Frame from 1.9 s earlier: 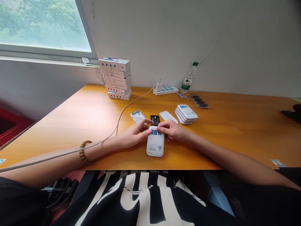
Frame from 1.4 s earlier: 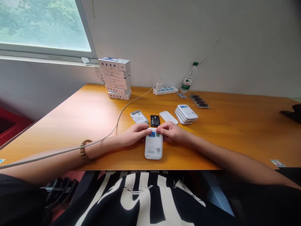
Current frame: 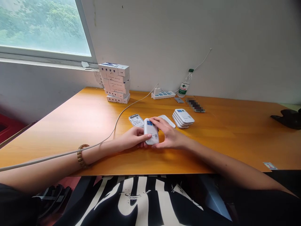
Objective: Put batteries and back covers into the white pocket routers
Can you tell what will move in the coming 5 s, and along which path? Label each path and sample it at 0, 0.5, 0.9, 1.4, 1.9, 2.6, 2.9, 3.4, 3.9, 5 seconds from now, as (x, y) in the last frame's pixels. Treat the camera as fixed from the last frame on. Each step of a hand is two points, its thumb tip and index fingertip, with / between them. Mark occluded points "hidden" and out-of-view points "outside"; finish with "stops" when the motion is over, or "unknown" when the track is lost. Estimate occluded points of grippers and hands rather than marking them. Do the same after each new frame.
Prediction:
white pocket router: (151, 131) (188, 112) (186, 114) stops
white pocket router: (136, 121) (136, 121) (136, 121) (138, 122) (142, 129) (146, 137) (150, 138) stops
black battery: (153, 124) (153, 124) (153, 124) (153, 124) (153, 125) (159, 127) (152, 130) (151, 134) stops
left hand: (153, 135)/(150, 143) (153, 136)/(148, 144) (152, 137)/(147, 145) (142, 122)/(140, 119) (141, 141)/(146, 121) (141, 151)/(149, 124) (147, 151)/(152, 120) (149, 151)/(153, 124) (149, 150)/(152, 125) (149, 150)/(152, 128)
right hand: (152, 147)/(146, 119) (191, 120)/(182, 103) (189, 121)/(178, 108) (183, 117)/(177, 105) (153, 134)/(151, 123) (158, 133)/(158, 126) (152, 138)/(153, 129) (151, 139)/(148, 132) (151, 141)/(146, 131) (150, 139)/(145, 133)

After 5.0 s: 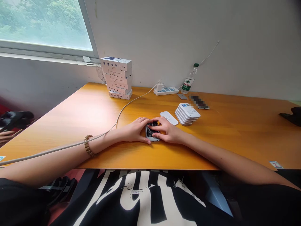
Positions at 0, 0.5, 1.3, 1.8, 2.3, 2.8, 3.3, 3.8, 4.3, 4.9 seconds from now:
white back cover: (169, 118) (169, 118) (166, 117) (156, 119) (154, 128) (152, 130) (152, 130) (152, 131) (155, 136) (153, 139)
left hand: (151, 146)/(154, 124) (151, 145)/(152, 124) (149, 146)/(151, 119) (149, 146)/(152, 117) (149, 145)/(150, 114) (149, 144)/(151, 118) (150, 145)/(152, 120) (151, 144)/(155, 123) (147, 148)/(161, 125) (153, 126)/(148, 135)
right hand: (152, 135)/(147, 129) (155, 145)/(149, 132) (165, 120)/(165, 123) (161, 117)/(163, 120) (156, 127)/(161, 128) (158, 142)/(164, 139) (159, 144)/(167, 142) (157, 126)/(162, 128) (156, 125)/(161, 132) (155, 131)/(160, 135)

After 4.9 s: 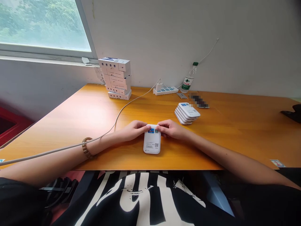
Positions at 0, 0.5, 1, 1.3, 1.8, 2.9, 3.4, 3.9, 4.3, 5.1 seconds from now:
white pocket router: (189, 110) (189, 110) (189, 110) (189, 110) (189, 110) (189, 114) (180, 113) (150, 111) (148, 112) (145, 113)
white pocket router: (152, 139) (155, 129) (152, 124) (153, 126) (186, 105) (190, 108) (181, 108) (153, 107) (150, 107) (147, 108)
white back cover: (152, 139) (155, 129) (152, 124) (153, 126) (187, 104) (190, 108) (181, 107) (153, 106) (150, 106) (147, 107)
stack of white pocket routers: (185, 117) (185, 117) (185, 117) (185, 117) (185, 117) (187, 116) (179, 115) (150, 114) (148, 114) (145, 116)
left hand: (153, 127)/(147, 135) (155, 133)/(152, 140) (154, 130)/(150, 136) (155, 130)/(147, 138) (157, 134)/(152, 143) (156, 135)/(151, 142) (154, 133)/(151, 141) (142, 121)/(141, 107) (142, 120)/(142, 112) (143, 124)/(143, 112)
right hand: (155, 131)/(160, 135) (159, 121)/(162, 129) (155, 137)/(155, 137) (154, 143)/(152, 110) (189, 117)/(177, 94) (186, 100)/(185, 108) (175, 104)/(177, 110) (145, 107)/(147, 110) (147, 104)/(146, 109) (152, 116)/(145, 106)

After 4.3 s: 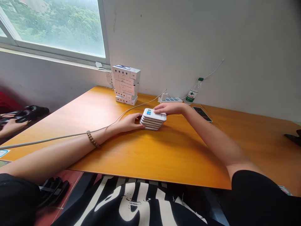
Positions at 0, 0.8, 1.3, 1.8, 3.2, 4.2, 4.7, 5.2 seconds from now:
left hand: (145, 127)/(146, 119) (146, 131)/(147, 119) (146, 130)/(148, 118) (147, 128)/(149, 116) (146, 127)/(148, 115) (146, 130)/(148, 116) (149, 129)/(152, 113) (150, 125)/(151, 112)
right hand: (152, 112)/(150, 116) (156, 124)/(150, 113) (156, 125)/(149, 114) (155, 125)/(149, 113) (157, 130)/(151, 120) stops

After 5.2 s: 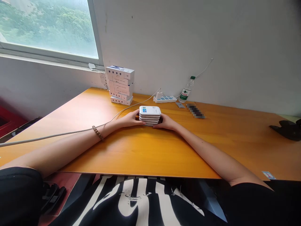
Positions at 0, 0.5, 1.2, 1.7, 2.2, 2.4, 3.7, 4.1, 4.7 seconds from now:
white pocket router: (150, 116) (150, 116) (150, 117) (151, 116) (150, 116) (150, 116) (154, 107) stops
white pocket router: (150, 111) (150, 111) (150, 111) (150, 111) (150, 111) (150, 111) (153, 105) (154, 105) (146, 115)
white back cover: (150, 110) (150, 110) (150, 110) (150, 110) (150, 110) (150, 110) (153, 104) (154, 104) (147, 114)
stack of white pocket routers: (150, 119) (150, 119) (150, 118) (150, 118) (150, 118) (150, 118) (153, 112) stops
left hand: (146, 124)/(147, 111) (146, 122)/(147, 111) (145, 127)/(148, 113) (146, 122)/(147, 113) (145, 123)/(146, 110) (145, 127)/(147, 111) (143, 120)/(145, 115) (143, 122)/(145, 116) (148, 112)/(148, 112)
right hand: (152, 128)/(150, 117) (152, 123)/(151, 111) (152, 128)/(150, 114) (148, 122)/(150, 111) (150, 127)/(150, 111) (151, 128)/(150, 112) (155, 115)/(156, 105) (157, 109)/(156, 100) (147, 126)/(146, 112)

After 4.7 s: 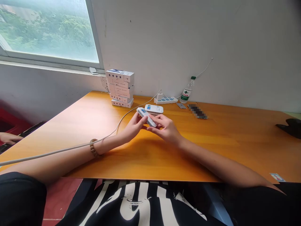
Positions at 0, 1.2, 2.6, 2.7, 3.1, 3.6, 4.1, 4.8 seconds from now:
white pocket router: (147, 117) (151, 135) (146, 138) (146, 137) (149, 142) (153, 146) (149, 138) (143, 134)
black battery: hidden hidden (147, 136) (147, 135) (149, 141) (153, 143) (150, 135) (154, 132)
white back cover: (148, 117) (151, 135) (165, 134) (164, 134) (165, 131) stops
left hand: (148, 115)/(148, 115) (157, 132)/(149, 131) (148, 135)/(146, 123) (149, 136)/(147, 127) (149, 159)/(149, 136) (156, 160)/(154, 136) (152, 150)/(150, 128) (145, 146)/(147, 128)
right hand: (148, 129)/(146, 114) (156, 148)/(148, 121) (165, 127)/(164, 127) (158, 130)/(155, 127) (152, 137)/(150, 136) (150, 136)/(153, 136) (153, 133)/(152, 126) (154, 137)/(151, 127)

